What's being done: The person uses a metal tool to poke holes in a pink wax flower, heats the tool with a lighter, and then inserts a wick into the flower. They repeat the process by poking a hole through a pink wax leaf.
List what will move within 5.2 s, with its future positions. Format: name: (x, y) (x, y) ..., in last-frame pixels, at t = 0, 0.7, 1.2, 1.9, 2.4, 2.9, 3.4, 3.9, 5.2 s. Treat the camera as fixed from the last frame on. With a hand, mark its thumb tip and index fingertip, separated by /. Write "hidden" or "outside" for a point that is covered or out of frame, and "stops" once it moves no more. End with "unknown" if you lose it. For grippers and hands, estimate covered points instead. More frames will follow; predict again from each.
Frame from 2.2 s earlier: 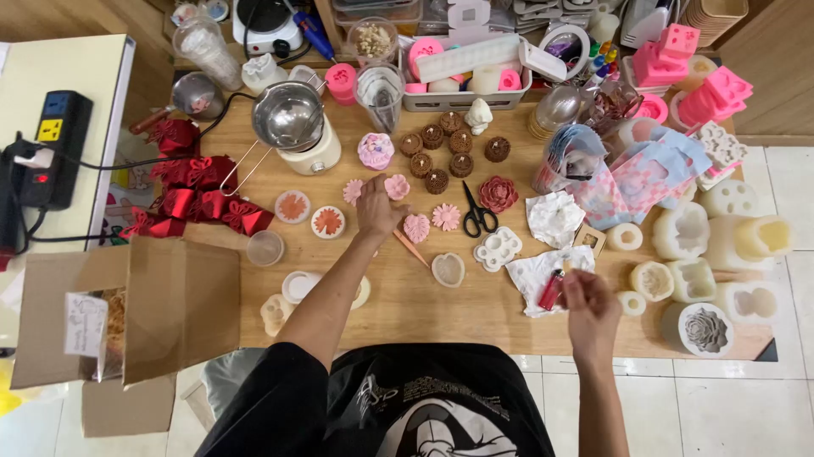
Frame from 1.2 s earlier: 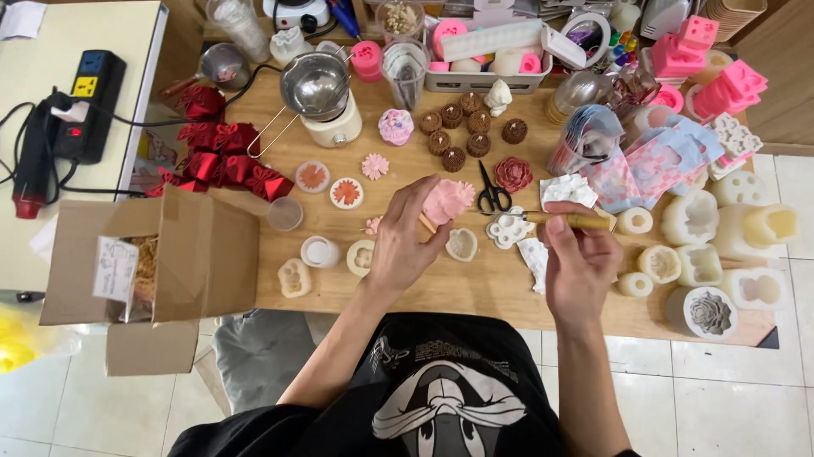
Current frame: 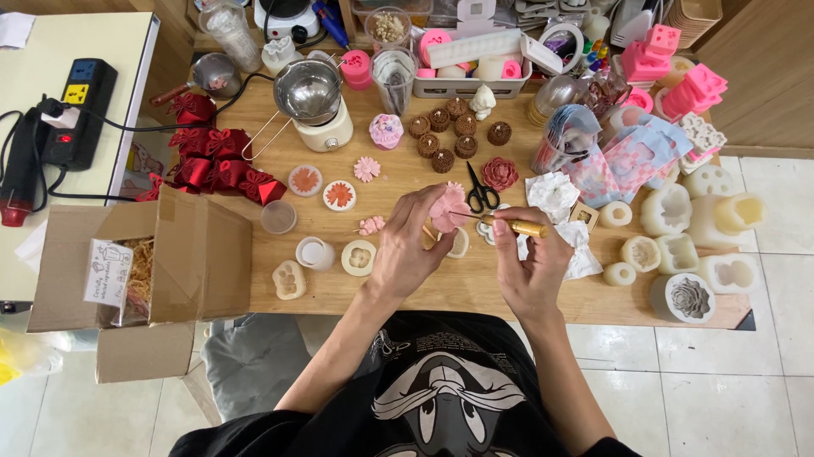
pink wax flower: (450, 211) (449, 212) (456, 220) (455, 221) (442, 218) (423, 227) (434, 230) (453, 229) (462, 219)
metal awl with wooden handle: (513, 223) (491, 224) (496, 213) (492, 208) (567, 196) (567, 251) (546, 255) (512, 261) (464, 262)
crumpled white tissue: (552, 194) (552, 194) (552, 194) (552, 194) (552, 194) (552, 194) (541, 189) (510, 211) hidden
left hand: (451, 234)/(442, 184) (449, 235)/(441, 189) (461, 243)/(449, 194) (462, 245)/(447, 194) (450, 239)/(434, 194) (434, 246)/(413, 204) (439, 249)/(425, 207) (452, 249)/(449, 203) (453, 243)/(458, 204)
right hand: (498, 220)/(501, 216) (471, 221)/(474, 215) (478, 210)/(477, 204) (473, 212)/(473, 208) (551, 197)/(549, 195) (572, 254)/(568, 249) (528, 212)/(531, 203) (495, 246)/(504, 235) (465, 262)/(463, 241)

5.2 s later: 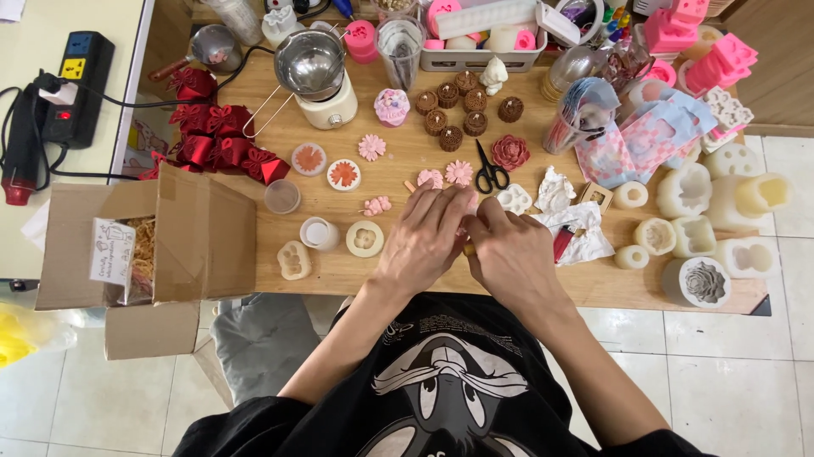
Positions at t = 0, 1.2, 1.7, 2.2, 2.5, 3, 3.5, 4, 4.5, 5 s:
pink wax flower: (468, 203) (449, 208) (429, 191) (432, 200) (441, 205) (446, 203) (444, 203) (403, 211) (414, 196) (461, 132)
metal awl with wooden handle: (469, 249) (564, 211) (543, 226) (549, 227) (511, 232) (505, 230) (520, 229) (560, 228) (547, 231) (534, 235)
crumpled white tissue: hidden (552, 192) (536, 194) stops
left hand: (458, 229)/(465, 188) (458, 236)/(435, 186) (400, 187)/(441, 186) (445, 225)/(416, 186) (449, 225)/(429, 181) (452, 224)/(433, 179) (450, 224)/(431, 180) (415, 229)/(390, 193) (426, 216)/(403, 179) (467, 154)/(450, 111)
right hand: (471, 248)/(469, 227) (551, 208)/(559, 193) (590, 225)/(553, 219) (573, 220)/(546, 221) (520, 217)/(505, 223) (502, 214)/(494, 217) (529, 212)/(511, 220) (564, 225)/(562, 213) (537, 218)/(536, 207) (633, 45)/(634, 36)

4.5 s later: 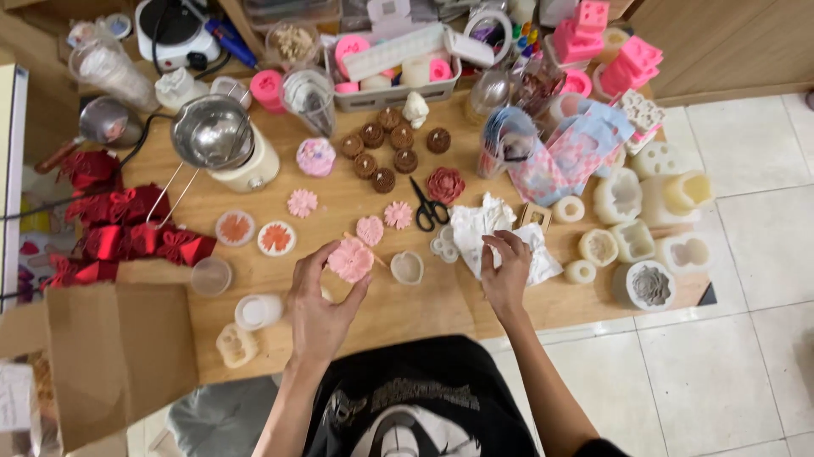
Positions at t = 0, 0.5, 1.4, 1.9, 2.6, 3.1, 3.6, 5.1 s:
pink wax flower: (350, 259) (390, 184) (399, 172) (400, 175) (397, 174) (396, 162) (373, 185) (381, 222)
thin candle wick: hidden hidden hidden hidden hidden (489, 64) (404, 200) (400, 237)
left hand: (366, 277)/(335, 244) (400, 205)/(374, 165) (412, 190)/(386, 154) (413, 193)/(386, 157) (409, 192)/(382, 157) (412, 181)/(386, 147) (363, 204)/(373, 164) (356, 239)/(384, 211)
right hand: (487, 249)/(485, 238) (548, 71)/(547, 61) (510, 87)/(514, 85) (512, 90)/(516, 86) (525, 90)/(537, 90) (502, 65)/(496, 71) (420, 203)/(420, 204) (400, 245)/(403, 234)

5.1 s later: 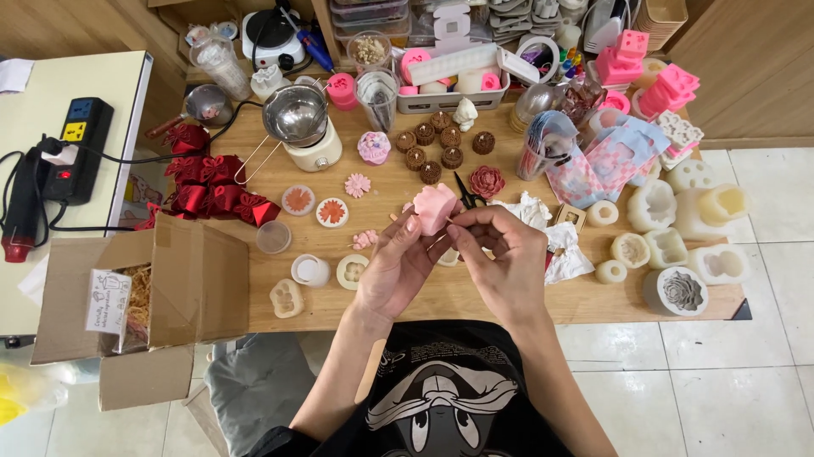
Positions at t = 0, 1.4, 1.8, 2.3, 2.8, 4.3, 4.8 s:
pink wax flower: (434, 208) (440, 209) (442, 209) (448, 215) (431, 215) (442, 225) (425, 222)
left hand: (411, 220)/(436, 201) (421, 221)/(437, 204) (421, 222)/(445, 204) (433, 229)/(450, 207) (456, 244)/(429, 193) (457, 251)/(444, 201) (432, 250)/(408, 210)
right hand: (450, 229)/(453, 220) (455, 239)/(457, 214) (467, 235)/(466, 221) (462, 231)/(468, 222) (473, 230)/(469, 219) (455, 234)/(462, 223) (536, 238)/(537, 222)

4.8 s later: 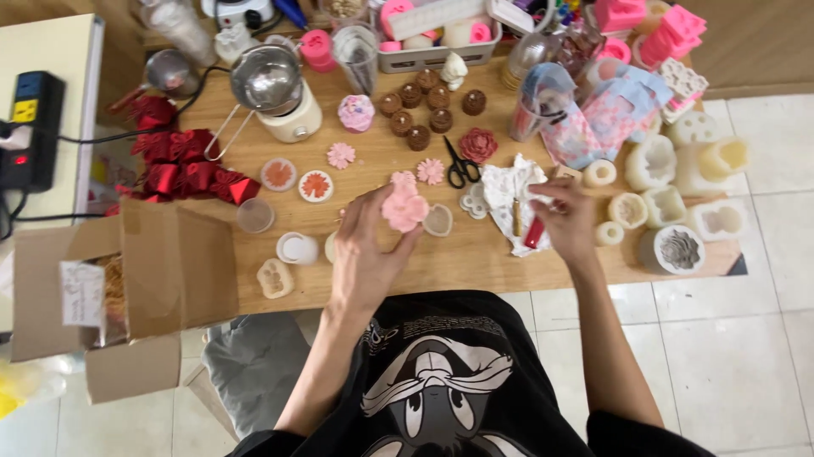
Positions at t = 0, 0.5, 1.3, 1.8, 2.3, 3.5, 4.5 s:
pink wax flower: (404, 208) (388, 204) (348, 180) (378, 149) stops
left hand: (418, 228)/(389, 186) (395, 232)/(365, 191) (362, 202)/(342, 169) (386, 168)/(368, 147) (366, 159)/(350, 139) (379, 247)/(370, 235) (491, 225)/(496, 214)
right hand: (530, 205)/(531, 189) (501, 204)/(503, 200) (506, 218)/(520, 200) (504, 221)/(513, 214) (508, 217)/(511, 207) (547, 230)/(550, 228) (518, 226)/(518, 225)

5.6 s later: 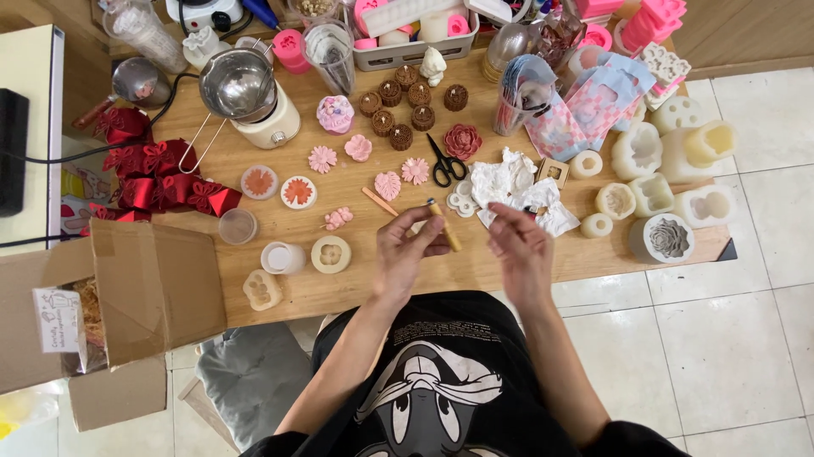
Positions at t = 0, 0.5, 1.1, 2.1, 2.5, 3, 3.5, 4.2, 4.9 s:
metal awl with wooden handle: (443, 222) (387, 238) (379, 232) (326, 227) (327, 230) (345, 242) stops
red lighter: (528, 216) (528, 216) hidden (475, 223) (431, 236) (444, 240) (438, 246) stops
left hand: (438, 219)/(442, 212) (384, 238)/(388, 230) (374, 232)/(379, 222) (343, 232)/(337, 218) (330, 238)/(344, 229) (356, 246)/(350, 232) stops
right hand: (492, 230)/(491, 210) (486, 194)/(484, 192) (508, 216)/(529, 207) (495, 218)/(474, 190) (461, 226)/(424, 194) (470, 207)/(429, 229) (453, 207)/(438, 252) (452, 203)/(434, 249) (451, 205)/(431, 250)

